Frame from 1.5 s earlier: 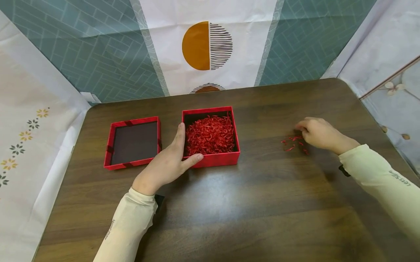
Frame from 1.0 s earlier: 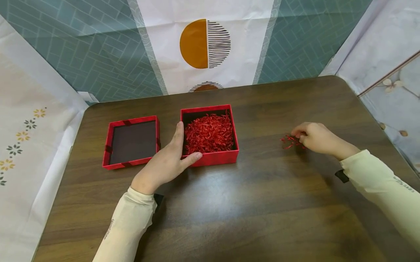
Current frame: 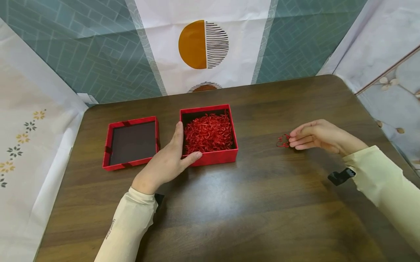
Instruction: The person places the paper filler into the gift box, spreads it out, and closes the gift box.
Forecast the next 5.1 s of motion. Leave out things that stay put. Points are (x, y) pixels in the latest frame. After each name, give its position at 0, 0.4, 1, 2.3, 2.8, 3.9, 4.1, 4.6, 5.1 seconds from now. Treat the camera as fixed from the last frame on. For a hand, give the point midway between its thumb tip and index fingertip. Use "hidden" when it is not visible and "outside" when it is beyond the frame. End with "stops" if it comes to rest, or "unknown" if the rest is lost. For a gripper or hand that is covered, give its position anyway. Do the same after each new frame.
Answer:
small bunch of red paper shreds: (285, 141) (286, 141) (284, 141) (282, 140) (275, 145) (259, 120) (255, 114) (216, 106) (222, 112)
right hand: (292, 135) (299, 140) (289, 138) (277, 143) (275, 147) (270, 113) (247, 109) (213, 104) (213, 107)

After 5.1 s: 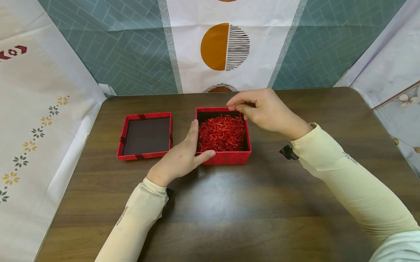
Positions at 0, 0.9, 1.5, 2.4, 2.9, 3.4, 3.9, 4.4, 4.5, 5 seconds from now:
right hand: (231, 108) (229, 110) (256, 112) (302, 145) (306, 138) (300, 150) (298, 157) (291, 138) (287, 131) (223, 117)

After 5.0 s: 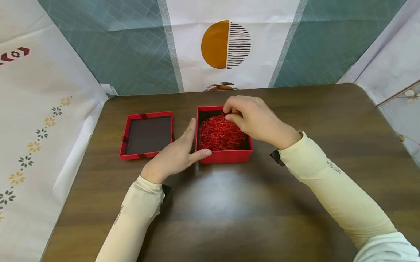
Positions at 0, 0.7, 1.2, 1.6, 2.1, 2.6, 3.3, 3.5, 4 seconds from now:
red gift box lid with ribbon bow: (148, 135) (149, 135) (146, 127) (158, 83) (218, 89) (224, 109) (224, 122) (224, 124) (224, 128)
left hand: (200, 133) (128, 133) (119, 126) (125, 100) (177, 111) (193, 125) (196, 138) (196, 140) (197, 144)
right hand: (224, 116) (161, 135) (164, 125) (197, 91) (257, 104) (253, 129) (245, 140) (244, 142) (243, 143)

